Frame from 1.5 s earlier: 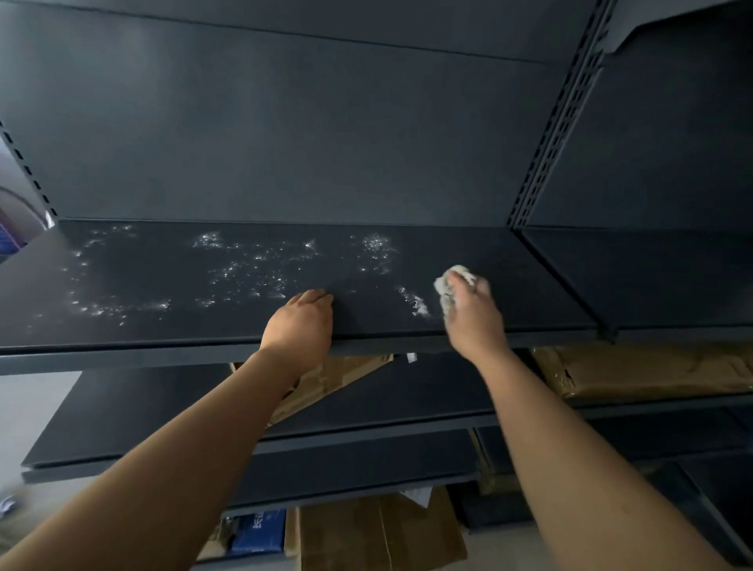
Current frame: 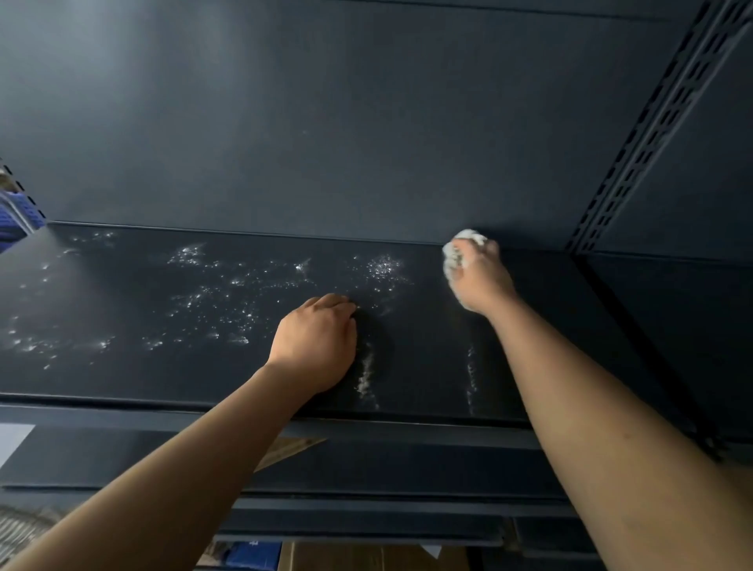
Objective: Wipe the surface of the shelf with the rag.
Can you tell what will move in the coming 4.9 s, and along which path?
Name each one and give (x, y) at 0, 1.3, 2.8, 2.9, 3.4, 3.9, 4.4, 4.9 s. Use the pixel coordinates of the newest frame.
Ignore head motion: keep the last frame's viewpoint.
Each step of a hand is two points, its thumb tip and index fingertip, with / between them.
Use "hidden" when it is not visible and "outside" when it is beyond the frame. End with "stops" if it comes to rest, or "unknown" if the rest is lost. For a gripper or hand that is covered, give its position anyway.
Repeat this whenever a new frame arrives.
light grey striped rag: (461, 250) (417, 333) (442, 266) (435, 260) (274, 246) (325, 233) (360, 265) (231, 263)
left hand: (349, 315)/(354, 303) (209, 350)/(226, 331) (203, 290)/(207, 298) (204, 287)/(208, 300) (195, 285)/(204, 296) (182, 298)/(197, 302) (169, 310)/(190, 294) (134, 322)/(152, 310)
right hand: (450, 266)/(451, 245) (413, 333)/(430, 288) (438, 274)/(443, 245) (431, 272)/(438, 246) (283, 251)/(271, 226) (334, 247)/(323, 228) (377, 251)/(383, 244) (239, 280)/(261, 258)

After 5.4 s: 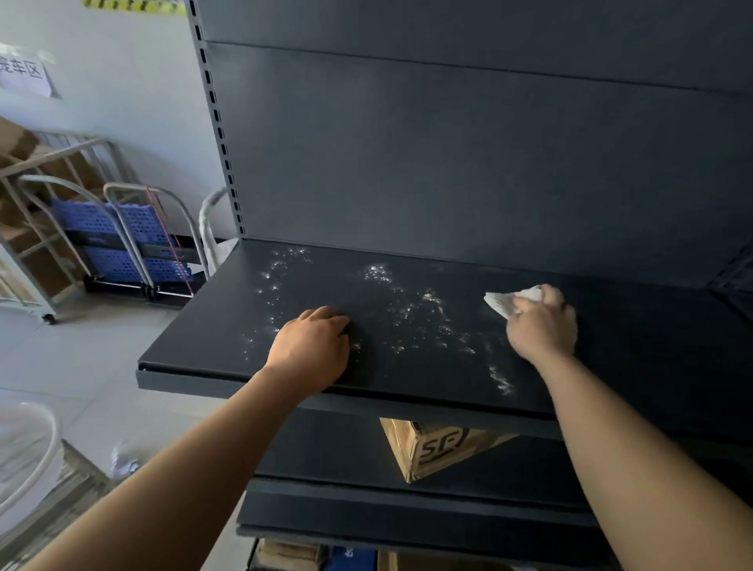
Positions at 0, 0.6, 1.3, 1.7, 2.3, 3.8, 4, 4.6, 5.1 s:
light grey striped rag: (513, 303) (545, 341) (454, 345) (535, 317) (520, 277) (378, 338) (366, 326) (466, 311) (442, 275)
left hand: (343, 330)/(347, 322) (329, 341)/(332, 320) (327, 338)/(329, 332) (350, 310)/(350, 304) (356, 286)/(354, 283) (272, 335)/(277, 344) (259, 337)/(268, 343) (276, 315)/(282, 316) (278, 297)/(281, 288)
right hand: (515, 313)/(510, 301) (558, 354)/(553, 311) (464, 352)/(455, 319) (536, 343)/(539, 311) (529, 284)/(536, 271) (382, 350)/(393, 324) (389, 334)/(386, 286) (464, 320)/(467, 316) (444, 284)/(452, 253)

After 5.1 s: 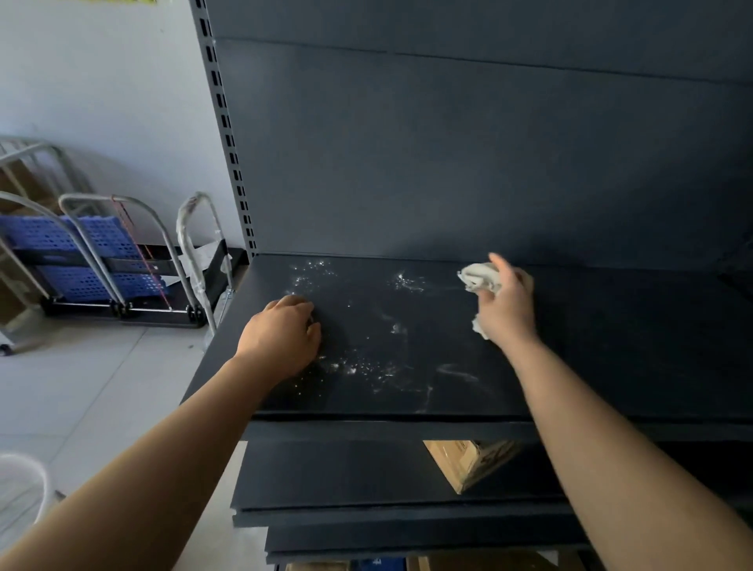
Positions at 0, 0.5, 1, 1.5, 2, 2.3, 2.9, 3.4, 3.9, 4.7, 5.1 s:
light grey striped rag: (481, 280) (365, 273) (349, 259) (428, 281) (483, 303) (411, 337) (336, 332) (397, 269) (338, 260) (260, 272) (259, 338)
left hand: (316, 319)/(314, 307) (313, 321)/(309, 308) (280, 327)/(268, 309) (277, 348)/(268, 326) (274, 369)/(274, 351) (273, 371)/(271, 350) (272, 371)/(271, 348) (270, 353)/(258, 334) (245, 356)/(236, 339) (241, 355)/(231, 339) (222, 401)/(203, 387)
right hand: (485, 290)/(490, 257) (375, 277)/(367, 259) (356, 267)/(352, 253) (432, 296)/(426, 280) (490, 315)/(486, 292) (414, 351)/(414, 321) (348, 344)/(340, 316) (402, 277)/(393, 267) (349, 263)/(337, 247) (276, 279)/(254, 265) (281, 336)/(242, 338)

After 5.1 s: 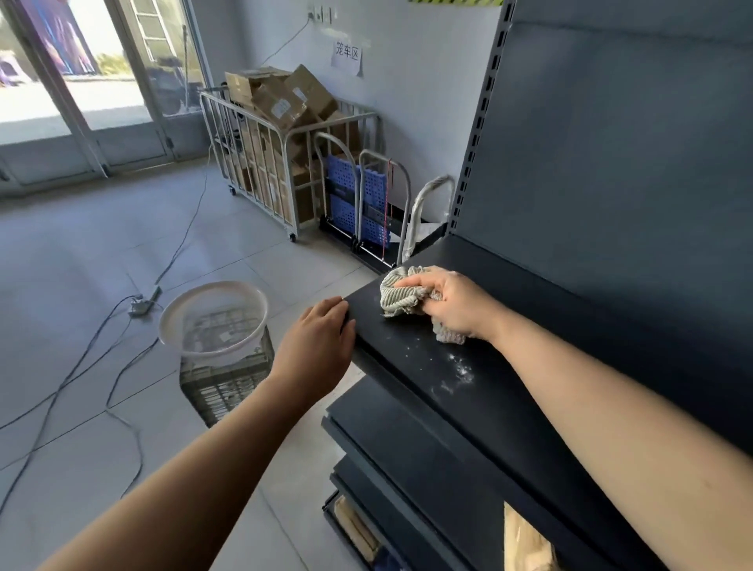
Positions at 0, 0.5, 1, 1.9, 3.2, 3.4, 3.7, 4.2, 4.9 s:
light grey striped rag: (407, 295) (434, 307) (500, 322) (428, 368) (461, 266) (412, 272) (366, 305) (423, 345) (514, 389)
left hand: (353, 321)/(350, 305) (355, 327)/(345, 334) (346, 343)/(358, 315) (312, 345)/(360, 315) (353, 333)/(343, 311) (352, 332)/(342, 309) (342, 331)/(339, 309) (323, 327)/(338, 316) (347, 333)/(350, 339)
right hand: (424, 305)/(396, 288) (454, 323)/(429, 295) (500, 341)/(501, 314) (442, 396)/(426, 359) (479, 271)/(458, 256) (411, 265)/(409, 256) (359, 315)/(355, 296) (438, 347)/(407, 346) (516, 402)/(504, 369)

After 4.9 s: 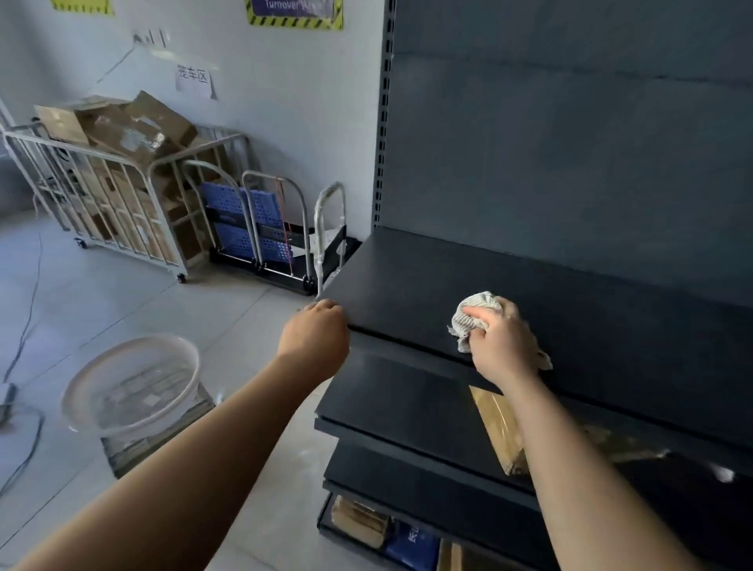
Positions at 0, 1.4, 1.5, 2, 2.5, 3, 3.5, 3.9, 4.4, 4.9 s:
light grey striped rag: (475, 319) (623, 371) (696, 390) (739, 373) (710, 304) outside outside outside (527, 321) (394, 305)
left hand: (338, 321)/(339, 328) (470, 373)/(469, 360) (500, 381)/(498, 363) (622, 372)/(613, 362) (657, 334)/(653, 342) (669, 334)/(654, 335) (647, 370)/(637, 368) (541, 365)/(532, 370) (374, 328)/(365, 335) (325, 326)/(324, 316)
right hand: (480, 327)/(463, 309) (619, 380)/(613, 365) (692, 400)/(679, 384) (733, 390)/(712, 367) (702, 312)/(689, 300) outside outside (748, 398)/(736, 379) (517, 326)/(515, 317) (381, 323)/(382, 305)

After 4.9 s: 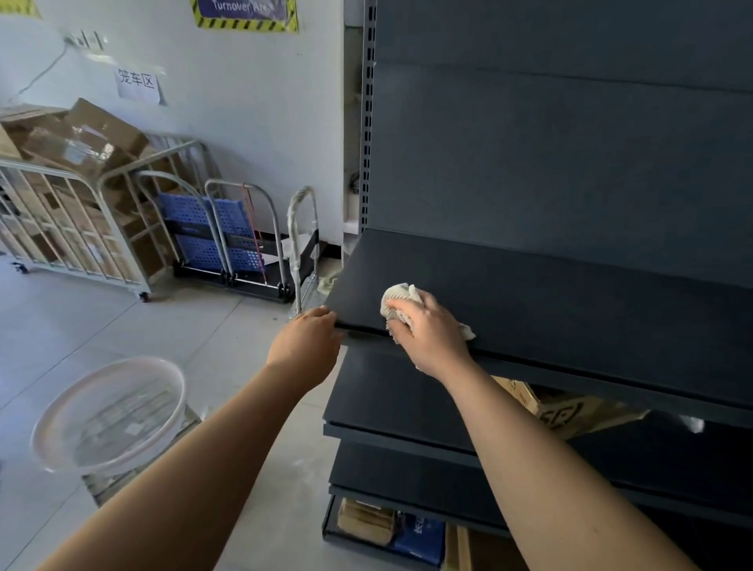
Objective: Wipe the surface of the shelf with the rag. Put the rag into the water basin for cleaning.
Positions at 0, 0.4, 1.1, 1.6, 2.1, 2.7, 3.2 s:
light grey striped rag: (401, 304) (387, 363) (265, 391) (74, 419) outside (55, 369) (100, 399)
left hand: (338, 330)/(333, 320) (331, 341)/(339, 309) (237, 390)/(229, 379) (37, 427)/(25, 423) outside (32, 376)/(27, 378) (80, 404)/(79, 405)
right hand: (392, 322)/(389, 305) (398, 383)/(375, 354) (286, 401)/(291, 363) (96, 409)/(104, 383) (6, 384)/(8, 365) (69, 359)/(70, 352) (115, 389)/(110, 387)

